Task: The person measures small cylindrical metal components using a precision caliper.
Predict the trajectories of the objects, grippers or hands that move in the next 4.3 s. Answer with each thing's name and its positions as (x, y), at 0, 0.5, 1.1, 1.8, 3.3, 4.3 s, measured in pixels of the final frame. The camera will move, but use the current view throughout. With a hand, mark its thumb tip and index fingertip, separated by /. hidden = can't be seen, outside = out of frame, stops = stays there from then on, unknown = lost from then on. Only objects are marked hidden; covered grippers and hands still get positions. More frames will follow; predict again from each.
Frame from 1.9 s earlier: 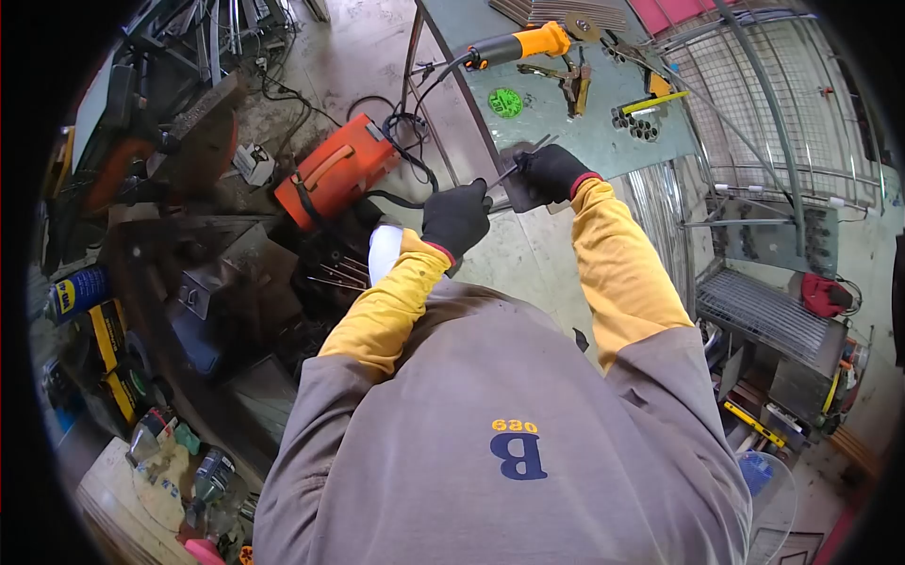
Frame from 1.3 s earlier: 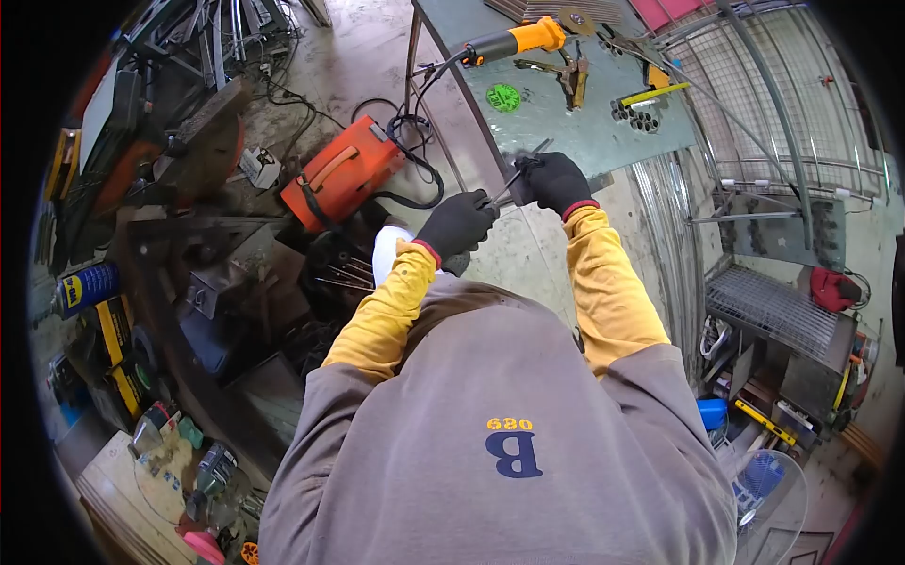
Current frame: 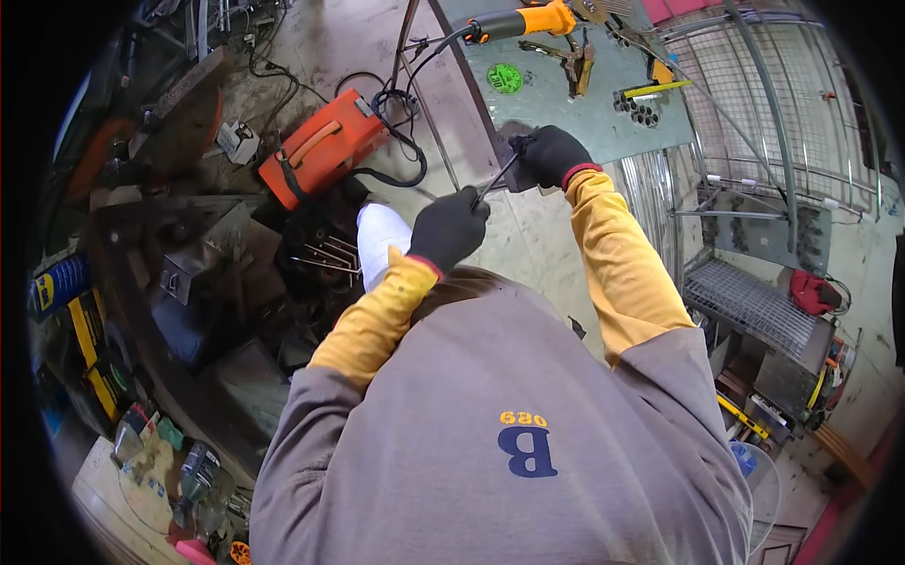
thin metal hand file: (501, 174) (503, 172) (514, 146) (374, 191) (387, 201) (480, 217)
short steel tube ring: (516, 144) (516, 143) (516, 143) (522, 139) (559, 160) (563, 210)
left hand: (482, 204)/(471, 204) (494, 200)/(480, 199) (492, 174)/(480, 172) (358, 253)/(366, 255) (380, 269)/(381, 264) (440, 283)/(443, 256)
right hand: (511, 140)/(531, 152) (511, 139)/(532, 156) (509, 138)/(533, 154) (518, 137)/(522, 161) (579, 160)/(546, 149) (568, 225)/(572, 191)

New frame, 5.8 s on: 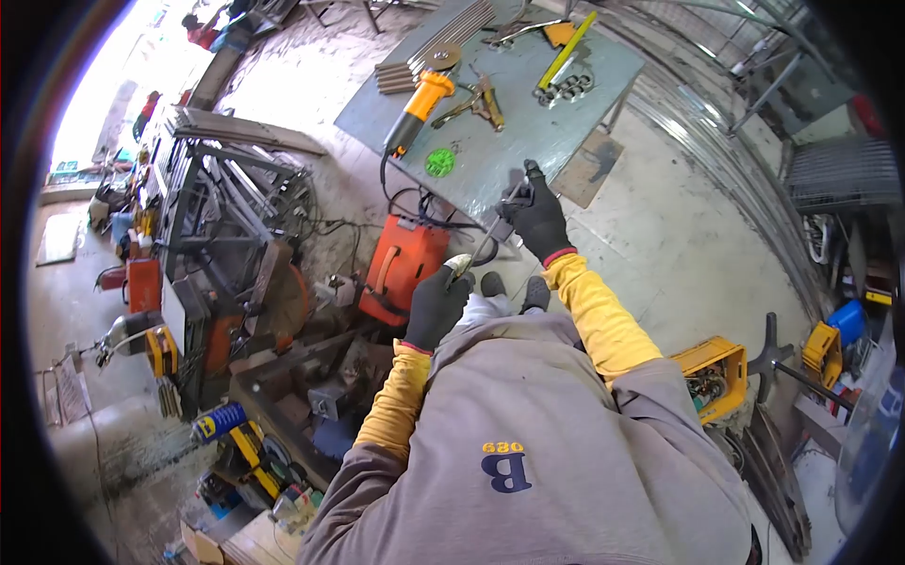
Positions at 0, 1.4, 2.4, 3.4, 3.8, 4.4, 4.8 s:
thin metal hand file: (488, 233) (466, 231) (477, 203) (478, 187) (477, 185) (475, 203) (470, 206)
short steel tube ring: (518, 195) (482, 195) (484, 195) (482, 195) stops
left hand: (468, 279)/(468, 265) (451, 266)/(447, 266) (459, 259)/(456, 258) (467, 232)/(462, 230) (464, 230)/(459, 229) (456, 243)/(457, 243) (456, 254)/(455, 253)
right hand: (498, 209)/(525, 165) (477, 195)/(488, 217) (486, 196)/(494, 218) (482, 194)/(494, 219) (480, 194)/(492, 218) (481, 185)/(497, 215) (475, 196)/(488, 218)

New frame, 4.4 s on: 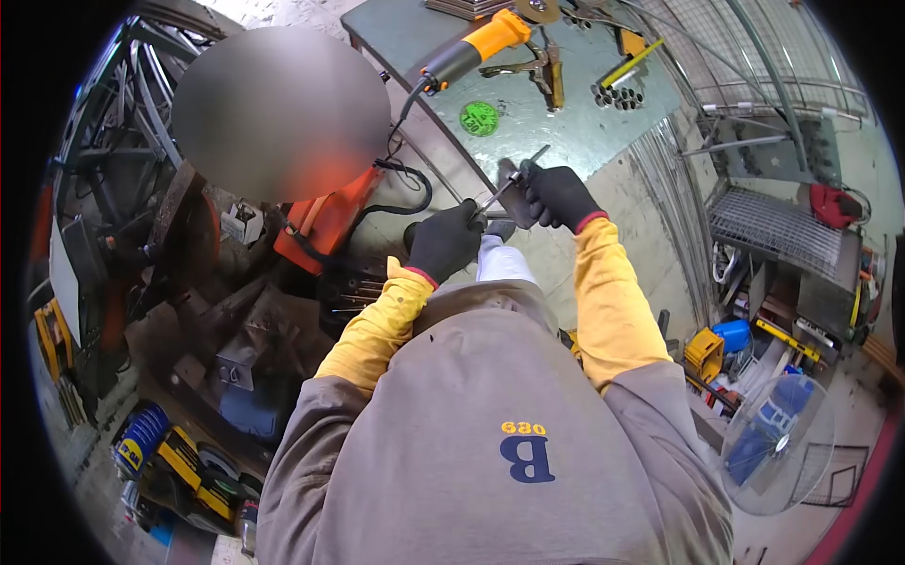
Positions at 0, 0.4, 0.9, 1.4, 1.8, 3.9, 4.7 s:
thin metal hand file: (511, 181) (505, 183) (512, 166) (513, 162) (512, 160) (503, 195) (511, 176)
left hand: (479, 219)/(472, 216) (478, 233)/(471, 228) (483, 210)/(476, 207) (486, 203)/(478, 200) (483, 201)/(478, 198) (481, 235)/(473, 234) (485, 212)/(476, 211)
right hand: (525, 164)/(531, 202) (513, 173)/(519, 200) (505, 167)/(520, 198) (503, 165)/(517, 196) (513, 166)/(515, 194) unknown

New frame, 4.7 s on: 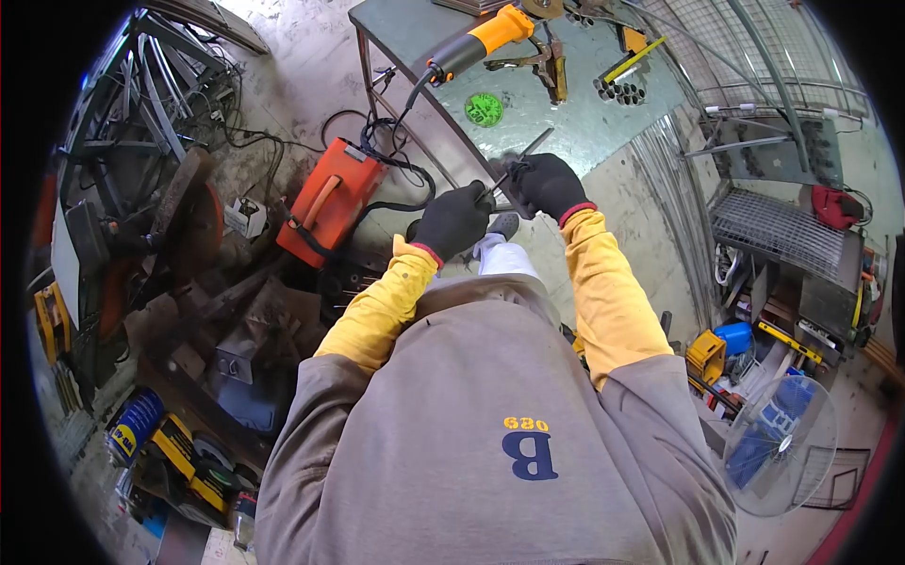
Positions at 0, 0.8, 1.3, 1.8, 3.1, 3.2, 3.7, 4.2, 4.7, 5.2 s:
thin metal hand file: (515, 165) (505, 173) (499, 166) (524, 144) (508, 182) (506, 184) (507, 168) (518, 160) (503, 172) (423, 226)
left hand: (488, 201)/(479, 200) (473, 219)/(466, 219) (468, 210)/(460, 208) (489, 188)/(480, 186) (484, 221)/(475, 222) (478, 224)/(469, 222) (482, 210)/(474, 208) (484, 195)/(477, 192) (474, 197)/(466, 194) (396, 266)/(395, 254)
right hand: (513, 168)/(520, 186) (516, 162)/(521, 186) (511, 150)/(523, 181) (509, 150)/(524, 177) (517, 172)/(519, 196) (513, 169)/(522, 195) (505, 165)/(518, 187) (502, 164)/(519, 172) (504, 164)/(519, 171) (516, 170)/(519, 195)

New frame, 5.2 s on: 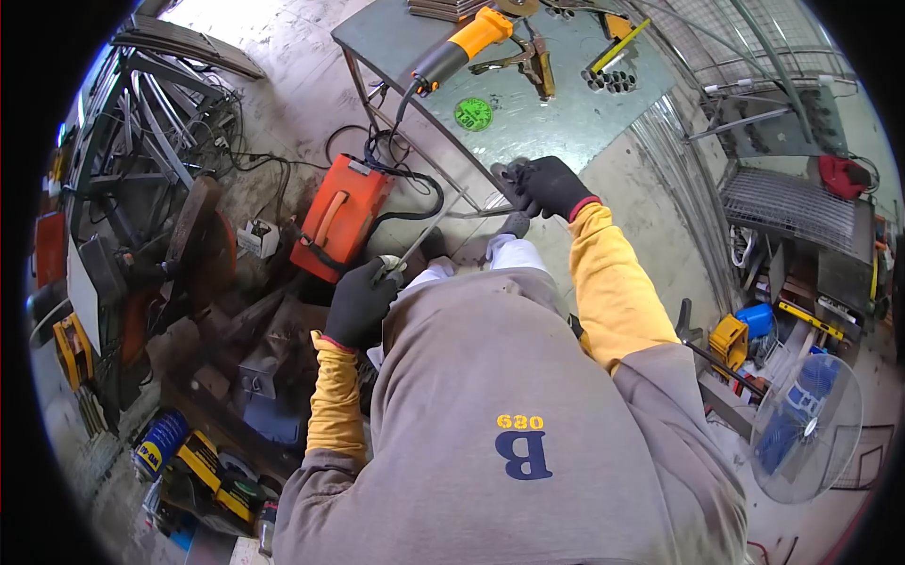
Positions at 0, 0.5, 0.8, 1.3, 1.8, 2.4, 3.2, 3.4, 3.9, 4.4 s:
thin metal hand file: (424, 234) (466, 204) (471, 181) (464, 113) (494, 74) stops
short steel tube ring: (509, 172) (521, 166) (523, 166) (525, 167) (598, 148) (604, 94) (599, 90) (603, 89) (605, 90) (614, 113)
left hand: (401, 276)/(400, 264) (435, 245)/(428, 234) (430, 231)/(429, 220) (439, 172)/(446, 167) (486, 122)/(487, 127) (495, 121)/(491, 126) stops
right hand: (511, 171)/(517, 195) (530, 159)/(530, 184) (566, 164)/(560, 174) (535, 182)/(545, 156) (625, 148)/(589, 128) (639, 96)/(605, 91) (605, 101)/(608, 67) (608, 105)/(613, 69) (611, 108)/(613, 74) (616, 112)/(620, 104)

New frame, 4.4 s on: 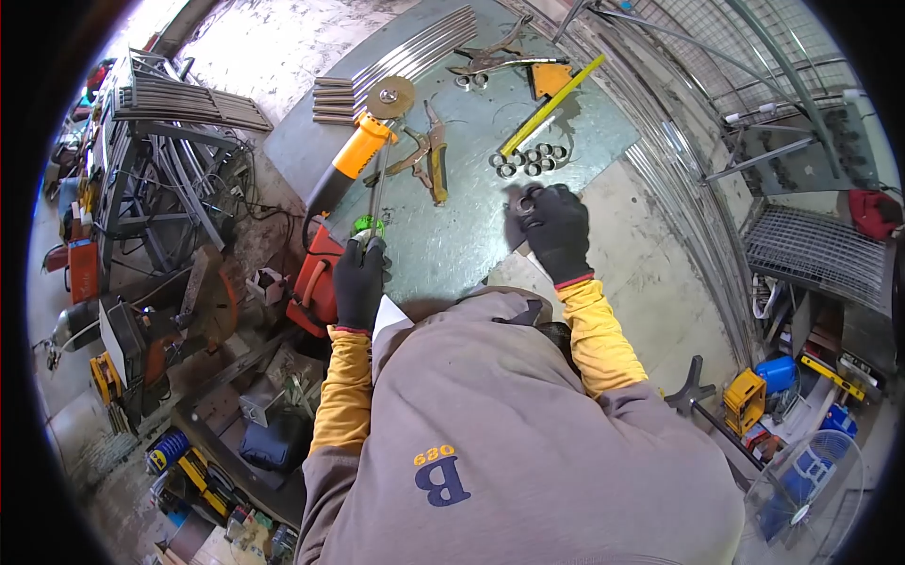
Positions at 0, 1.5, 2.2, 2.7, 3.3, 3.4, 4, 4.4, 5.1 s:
short steel tube ring: (526, 205) hidden (561, 149) stops
short steel tube ring: (479, 81) hidden hidden (475, 206) (465, 201) (465, 202) (475, 192) stops
right hand: (524, 206)/(530, 194) (483, 100)/(486, 85) (465, 113)/(466, 98) (496, 200)/(468, 184) (494, 198)/(467, 174) (494, 200)/(467, 175) (500, 193)/(479, 169) stops

